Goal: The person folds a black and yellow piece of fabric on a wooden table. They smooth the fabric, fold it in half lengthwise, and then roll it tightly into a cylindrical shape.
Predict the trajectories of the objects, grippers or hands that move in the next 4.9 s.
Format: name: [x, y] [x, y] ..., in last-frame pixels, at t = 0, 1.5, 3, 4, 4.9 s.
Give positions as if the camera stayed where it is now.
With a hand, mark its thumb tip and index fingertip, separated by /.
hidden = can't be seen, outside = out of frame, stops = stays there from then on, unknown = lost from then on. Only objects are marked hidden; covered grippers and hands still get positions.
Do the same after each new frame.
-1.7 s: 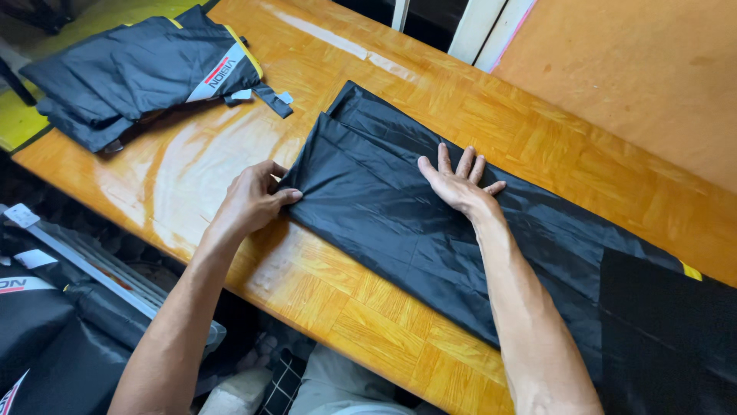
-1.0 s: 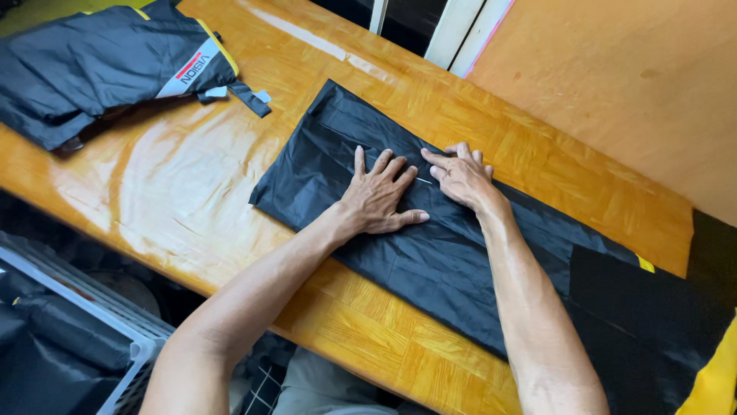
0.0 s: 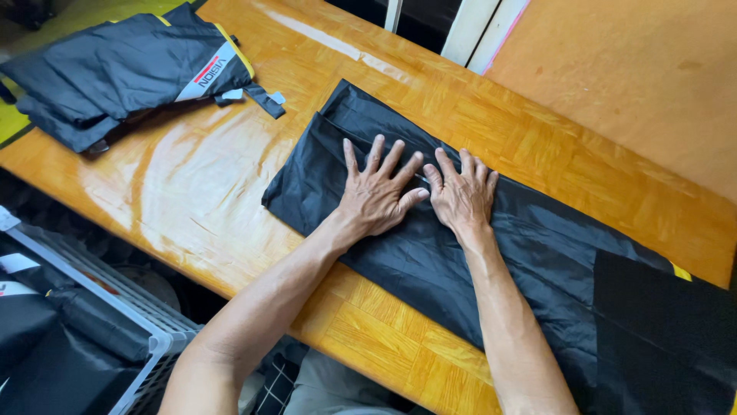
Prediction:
left hand: [425, 191]/[416, 159] [427, 243]/[417, 186] [363, 119]/[359, 93] [406, 210]/[384, 168] [420, 179]/[415, 145]

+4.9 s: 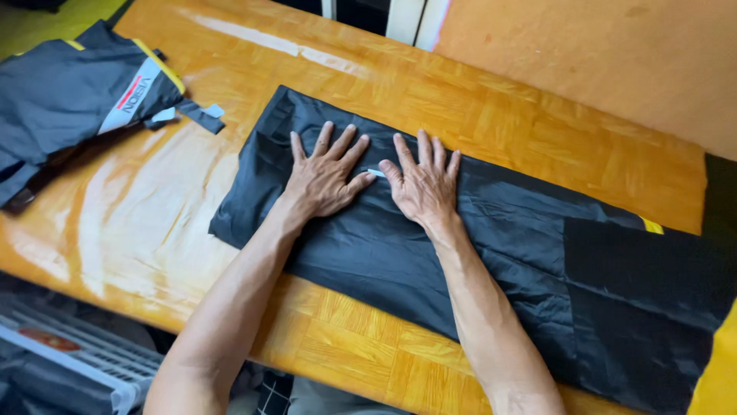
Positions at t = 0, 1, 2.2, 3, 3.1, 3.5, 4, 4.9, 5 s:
black and yellow fabric: [495, 242] [470, 251] [468, 257] [462, 257] [466, 257] [459, 247] [525, 134] [456, 271] [439, 274]
left hand: [375, 177]/[367, 141] [365, 177]/[364, 141] [362, 177]/[360, 143] [348, 175]/[354, 140] [338, 186]/[353, 121] [330, 190]/[353, 141] [282, 79]/[270, 70] [426, 284]/[421, 220] [423, 284]/[419, 218]
right hand: [380, 165]/[396, 138] [339, 202]/[390, 156] [601, 361]/[651, 341] [554, 269]/[581, 200] [559, 258]/[572, 186] [557, 252]/[564, 221] [734, 225]/[728, 234] [436, 262]/[456, 221] [450, 256]/[470, 219]

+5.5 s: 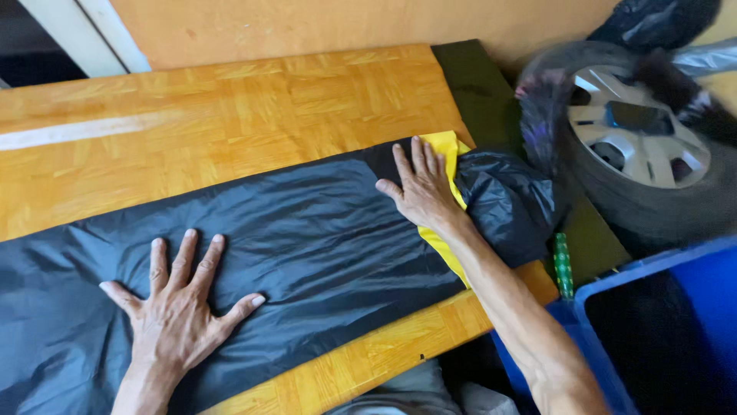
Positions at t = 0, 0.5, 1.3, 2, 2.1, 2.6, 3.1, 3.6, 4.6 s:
black and yellow fabric: [288, 265] [288, 261] [308, 244] [299, 244] [297, 245] [294, 248] [291, 248] [292, 248] [293, 242]
left hand: [258, 299]/[220, 238] [301, 262]/[269, 215] [438, 206]/[442, 174] [439, 209]/[444, 175] [439, 209]/[445, 175] [440, 210]/[445, 175] [442, 216]/[450, 179] [438, 228]/[445, 191] [442, 242]/[448, 192]
right hand: [378, 187]/[394, 145] [526, 198]/[529, 187] [516, 227]/[522, 214] [504, 226]/[524, 206] [484, 210]/[507, 186] [479, 199]/[488, 191] [462, 194]/[475, 193] [425, 197]/[432, 158] [468, 182]/[473, 162]

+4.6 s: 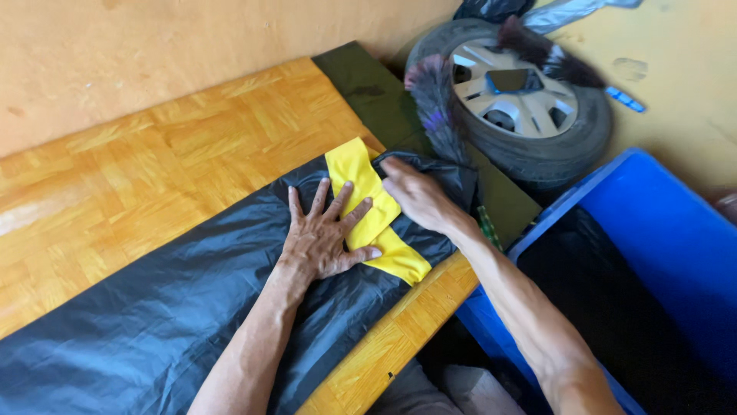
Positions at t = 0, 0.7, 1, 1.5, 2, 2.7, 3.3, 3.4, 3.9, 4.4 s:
black and yellow fabric: [225, 305] [225, 303] [226, 305] [231, 306] [231, 305] [235, 302] [237, 301] [236, 299] [236, 299] [222, 320]
feather duster with green handle: [443, 136] [431, 122] [438, 124] [420, 222] [455, 197] [401, 118] stops
left hand: [379, 255]/[372, 203] [380, 255]/[371, 203] [379, 257]/[371, 204] [373, 235]/[367, 214] [373, 238]/[372, 204] [379, 246]/[374, 202] [379, 246]/[372, 202] [379, 247]/[373, 203] [383, 255]/[372, 203] [380, 263]/[361, 199]
right hand: [388, 187]/[387, 165] [459, 168]/[455, 143] [480, 184]/[482, 151] [490, 302]/[468, 258] [504, 268]/[497, 228] [372, 196]/[366, 156] [382, 208]/[399, 164] [385, 211]/[400, 167] [412, 190]/[405, 166] [304, 204]/[310, 167]

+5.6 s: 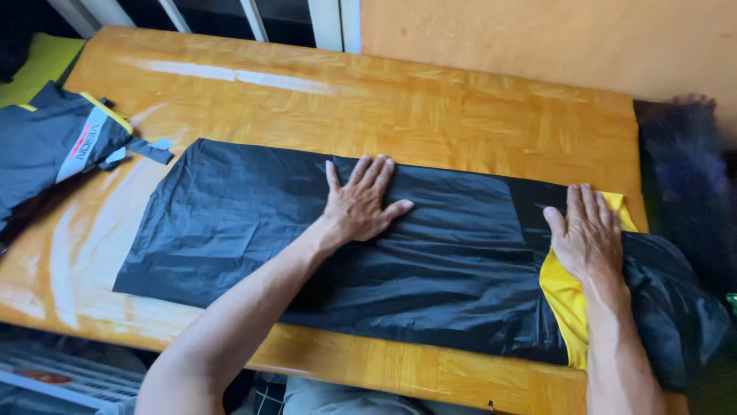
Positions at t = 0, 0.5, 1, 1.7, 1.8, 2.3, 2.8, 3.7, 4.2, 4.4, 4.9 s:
black and yellow fabric: [426, 256] [405, 248] [400, 248] [391, 248] [388, 253] [355, 245] [391, 254] [383, 251] [371, 244] [371, 247] [395, 245]
left hand: [410, 202]/[392, 161] [271, 181]/[229, 139] [284, 180]/[256, 137] [296, 196]/[271, 151] [299, 198]/[279, 154] [300, 190]/[276, 150] [286, 187]/[246, 143] [349, 244]/[340, 201] [347, 245]/[341, 201] [352, 245]/[344, 202] [356, 258]/[347, 204]
right hand: [549, 213]/[574, 187] [553, 210]/[577, 187] [543, 211]/[577, 185] [283, 164]/[304, 132] [277, 177]/[299, 146] [447, 187]/[474, 158] [524, 191]/[567, 176] [496, 189]/[546, 159] [349, 257]/[381, 206] [481, 250]/[516, 217] [324, 311]/[356, 245]

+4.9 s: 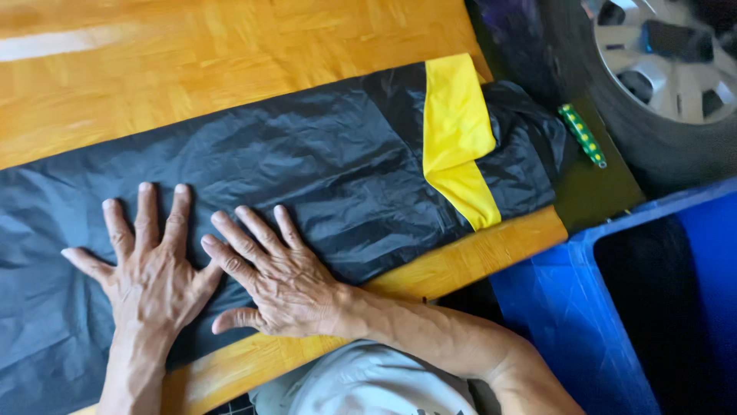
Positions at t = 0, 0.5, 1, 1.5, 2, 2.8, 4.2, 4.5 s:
black and yellow fabric: [265, 207] [263, 208] [258, 210] [267, 210] [249, 223] [257, 214] stops
left hand: [230, 244]/[182, 189] [235, 242]/[180, 186] [227, 251]/[170, 192] [46, 274]/outside outside [28, 192]/outside outside outside
right hand: [218, 327]/[217, 233] [408, 233]/[430, 174] [205, 260]/[198, 189] [240, 229]/[236, 173] [152, 255]/[163, 186] [127, 279]/[93, 210] stops

